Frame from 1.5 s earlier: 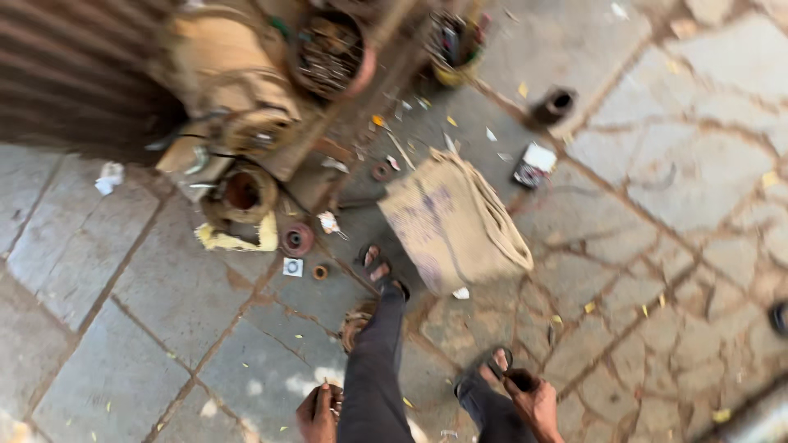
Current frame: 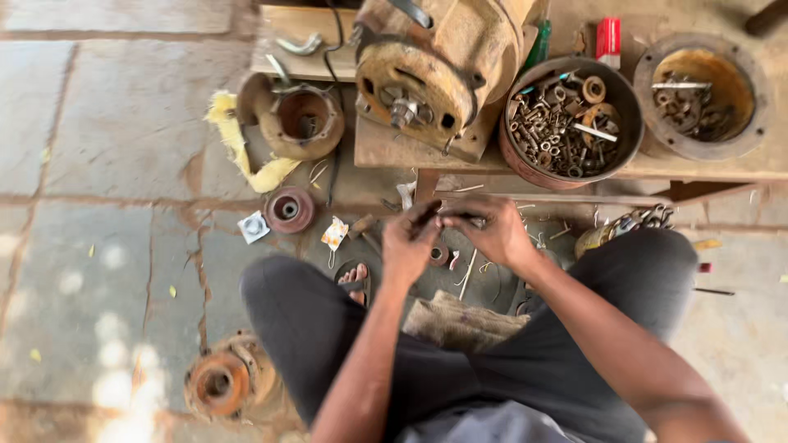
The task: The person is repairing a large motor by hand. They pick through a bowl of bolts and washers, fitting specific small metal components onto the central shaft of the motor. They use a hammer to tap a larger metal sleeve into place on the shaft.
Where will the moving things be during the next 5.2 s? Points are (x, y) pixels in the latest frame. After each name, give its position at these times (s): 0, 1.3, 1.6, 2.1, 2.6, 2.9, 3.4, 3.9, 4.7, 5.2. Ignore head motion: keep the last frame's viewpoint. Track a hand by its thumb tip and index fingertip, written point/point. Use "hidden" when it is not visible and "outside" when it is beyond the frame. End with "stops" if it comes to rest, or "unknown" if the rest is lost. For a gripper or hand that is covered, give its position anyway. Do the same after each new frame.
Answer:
left hand: (437, 219)/(436, 206) (382, 97)/(374, 93) (385, 99)/(370, 85) (384, 97)/(372, 87) (388, 96)/(381, 94) (389, 98)/(376, 79) (370, 117)/(355, 98) (309, 128)/(292, 118) (316, 121)/(305, 114) (332, 111)/(326, 105)
right hand: (447, 221)/(443, 210) (486, 50)/outside (485, 52)/outside (489, 55)/outside (492, 53)/outside (506, 49)/outside (470, 227)/(470, 223) (485, 203)/(488, 196) (483, 198)/(490, 198) (430, 94)/(404, 95)

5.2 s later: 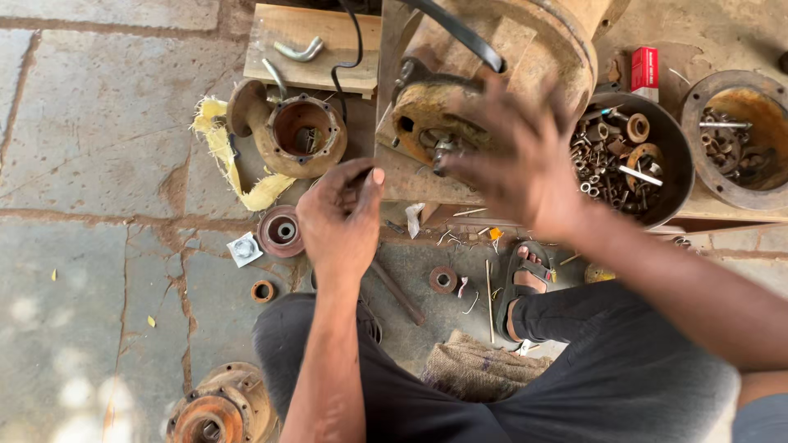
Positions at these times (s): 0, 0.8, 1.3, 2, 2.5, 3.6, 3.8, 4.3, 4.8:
left hand: (377, 174)/(370, 166) (410, 174)/(406, 166) (442, 152)/(438, 141) (437, 147)/(425, 136) (437, 147)/(427, 140) (417, 147)/(413, 144) (423, 149)/(421, 142) (438, 149)/(429, 137) (440, 150)/(430, 141)
right hand: (474, 165)/(452, 166) (483, 167)/(447, 157) (507, 199)/(516, 176) (534, 204)/(552, 167) (525, 205)/(542, 168) (454, 163)/(456, 145) (445, 161)/(450, 146) (470, 173)/(469, 154) (502, 184)/(504, 166)

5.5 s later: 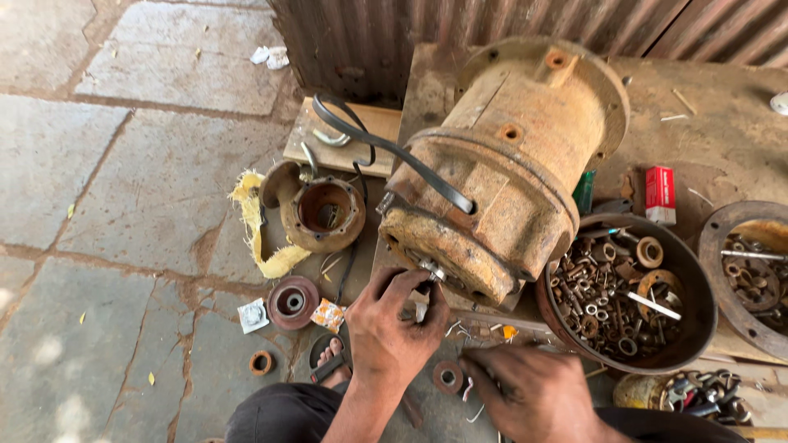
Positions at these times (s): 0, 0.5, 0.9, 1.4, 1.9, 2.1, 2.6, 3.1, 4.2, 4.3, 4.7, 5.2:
round metal disc with a centre hole: (448, 377) (448, 377) (432, 347) (416, 368) (426, 442) (407, 374) (432, 276) (426, 229) (433, 224) (432, 226) (436, 229) (416, 279)
small red and white wrapper: (468, 388) (468, 388) (445, 368) (423, 350) (432, 365) (435, 371) stops
left hand: (437, 292)/(423, 276) (396, 305)/(382, 286) (378, 293)/(361, 273) (377, 335)/(369, 301) (470, 392)/(425, 312) (457, 342)/(394, 280) (444, 300)/(389, 243) (428, 287)/(366, 244) (434, 277)/(380, 243) (435, 277)/(380, 245) (442, 272)/(384, 236) (462, 274)/(394, 239)
right hand: (473, 371)/(469, 350) (480, 393)/(475, 391) (440, 385)/(451, 343) (420, 356)/(425, 353) (462, 308)/(455, 337) (495, 308)/(471, 320) (474, 300)/(459, 280) (502, 278)/(497, 256) (481, 296)/(464, 269) (469, 299)/(454, 263) (473, 302)/(462, 269) (516, 286)/(508, 274)

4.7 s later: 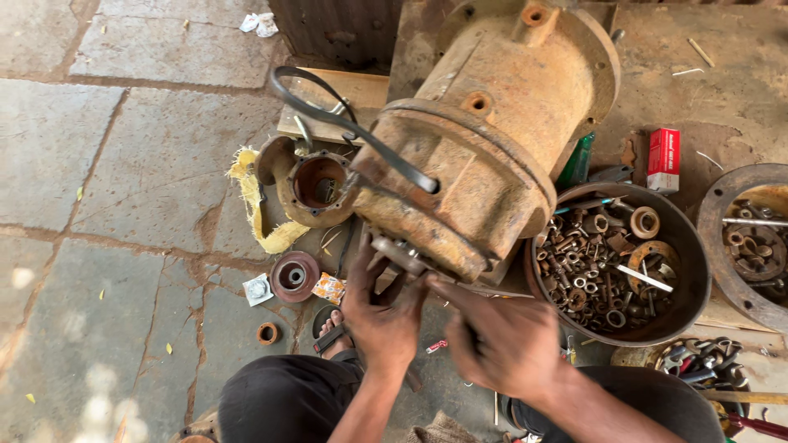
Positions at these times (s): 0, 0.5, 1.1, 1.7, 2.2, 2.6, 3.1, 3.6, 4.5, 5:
round metal disc with a centre hole: (400, 256) (414, 260) (393, 280) (402, 262) (398, 263) (380, 263) (396, 262) (394, 255) (402, 258) (417, 274)
left hand: (429, 274)/(368, 235) (451, 274)/(377, 240) (381, 291)/(336, 244) (439, 272)/(361, 240) (432, 278)/(361, 240) (360, 245)/(317, 221) (405, 272)/(350, 239) (430, 267)/(359, 235) (437, 283)/(370, 241) (450, 299)/(390, 256)
right hand: (460, 308)/(447, 275) (506, 291)/(497, 279) (488, 178)/(475, 129) (478, 165)/(467, 118) (475, 161)/(468, 113) (478, 169)/(467, 114) (477, 163)/(468, 111) (469, 157)/(462, 104) (492, 171)/(484, 123) (681, 277)/(715, 274)

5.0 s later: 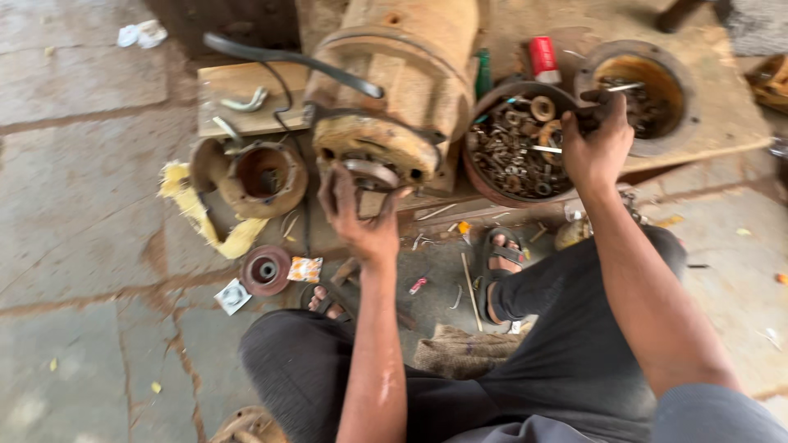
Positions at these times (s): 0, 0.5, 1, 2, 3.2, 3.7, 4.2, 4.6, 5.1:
round metal disc with a centre hole: (372, 174) (374, 159) (380, 165) (385, 173) (389, 176) (390, 175) (366, 168) (367, 163) (361, 168)
hammer with a dark handle: (396, 313) (396, 313) (367, 276) (388, 281) (395, 307) (422, 301) (414, 296) (426, 280) (426, 280)
left hand: (406, 188)/(344, 162) (402, 179)/(345, 150) (409, 181)/(358, 150) (359, 176)/(326, 136) (364, 175)/(332, 141) (366, 175)/(325, 147) (398, 182)/(338, 166) (399, 181)/(342, 169) (393, 183)/(330, 176)
right hand: (571, 116)/(591, 102) (431, 286)/(417, 274) (400, 299)/(401, 291) (357, 353)/(398, 319) (391, 343)/(406, 332) (389, 357)/(422, 326) (415, 306)/(424, 296) (412, 300)/(397, 284) outside

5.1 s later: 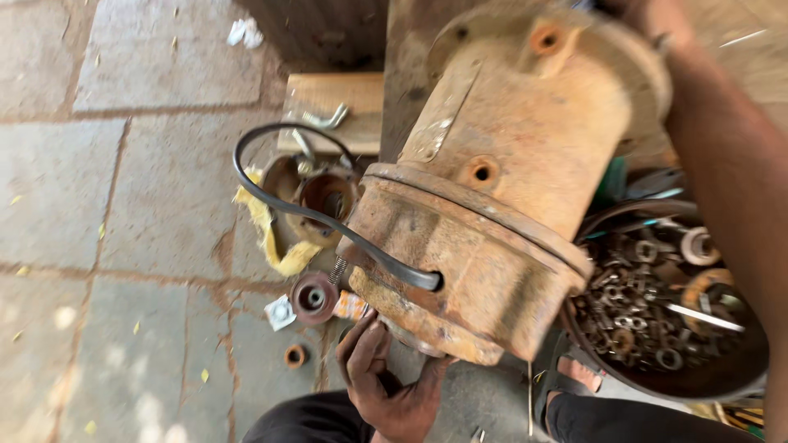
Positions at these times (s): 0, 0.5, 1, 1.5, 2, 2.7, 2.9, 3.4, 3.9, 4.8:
round metal disc with a centre hole: (412, 340) (394, 343) (395, 358) (415, 346) (435, 334) (431, 365) (425, 344) stops
short shiny metal rod: (705, 317) (705, 317) (705, 317) (705, 317) (705, 317) (705, 317) (698, 319) (625, 310) stops
left hand: (450, 356)/(374, 325) (440, 332)/(376, 312) (440, 353)/(382, 329) (438, 354)/(375, 328) (467, 358)/(397, 315) (478, 402)/(392, 354) (481, 408)/(405, 393) (503, 397)/(477, 390) (512, 398)/(492, 391) (516, 434)/(514, 403)
right hand: (589, 23)/(576, 26) (569, 83)/(564, 86) (624, 127)/(626, 131) (641, 152)/(645, 157) (724, 111)/(723, 111) (722, 312)/(731, 294) (681, 328)/(694, 288) (715, 271)/(717, 253) (657, 313)/(711, 299) (583, 413)/(580, 387)

